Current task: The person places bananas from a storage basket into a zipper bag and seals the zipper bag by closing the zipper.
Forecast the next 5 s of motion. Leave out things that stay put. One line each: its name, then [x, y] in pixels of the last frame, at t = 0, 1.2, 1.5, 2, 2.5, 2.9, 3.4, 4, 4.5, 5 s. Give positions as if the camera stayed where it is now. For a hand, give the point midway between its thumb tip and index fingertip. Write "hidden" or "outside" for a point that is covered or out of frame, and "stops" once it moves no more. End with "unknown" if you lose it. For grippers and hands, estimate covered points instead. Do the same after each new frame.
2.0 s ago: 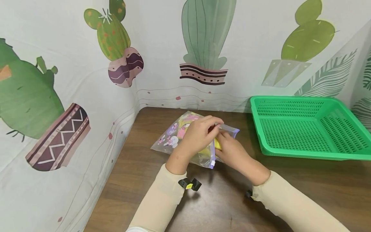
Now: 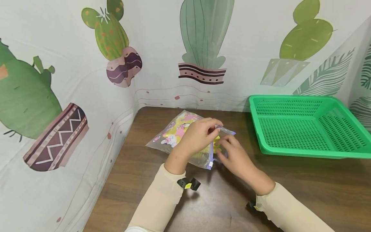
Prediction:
clear printed zipper bag with purple zip: [189, 139] [189, 139] [189, 139] [189, 140] [189, 141] [190, 139] [190, 139] [190, 138] [191, 135] [192, 131]
left hand: [222, 128] [223, 131] [223, 131] [223, 132] [224, 137] [221, 161] [211, 174] [212, 168] [209, 153] [207, 142]
right hand: [217, 148] [211, 143] [214, 144] [230, 140] [233, 138] [234, 138] [233, 139] [232, 137] [229, 135] [216, 140]

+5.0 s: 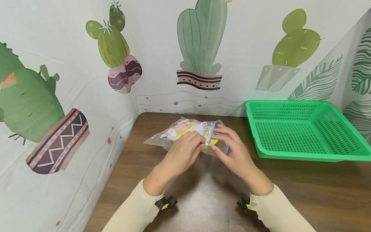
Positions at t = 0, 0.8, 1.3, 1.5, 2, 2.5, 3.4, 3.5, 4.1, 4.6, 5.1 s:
left hand: [205, 145] [207, 138] [208, 139] [208, 139] [207, 139] [206, 138] [208, 138] [208, 139] [204, 136] stops

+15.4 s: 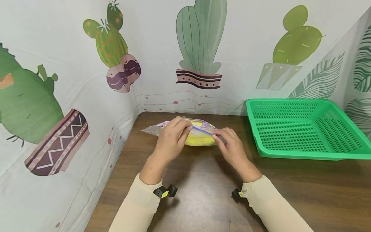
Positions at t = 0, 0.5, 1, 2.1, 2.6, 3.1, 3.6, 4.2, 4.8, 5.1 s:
left hand: [192, 128] [191, 127] [190, 126] [188, 125] [187, 124] [186, 124] [186, 123] [185, 122] stops

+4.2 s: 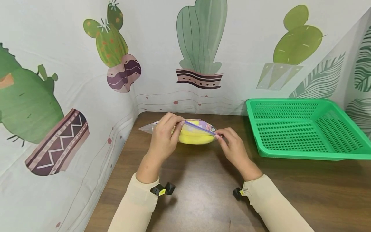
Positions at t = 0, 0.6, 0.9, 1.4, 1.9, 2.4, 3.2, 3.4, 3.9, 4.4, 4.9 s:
left hand: [185, 122] [184, 121] [183, 121] [183, 121] [180, 120] [178, 119] [176, 118] stops

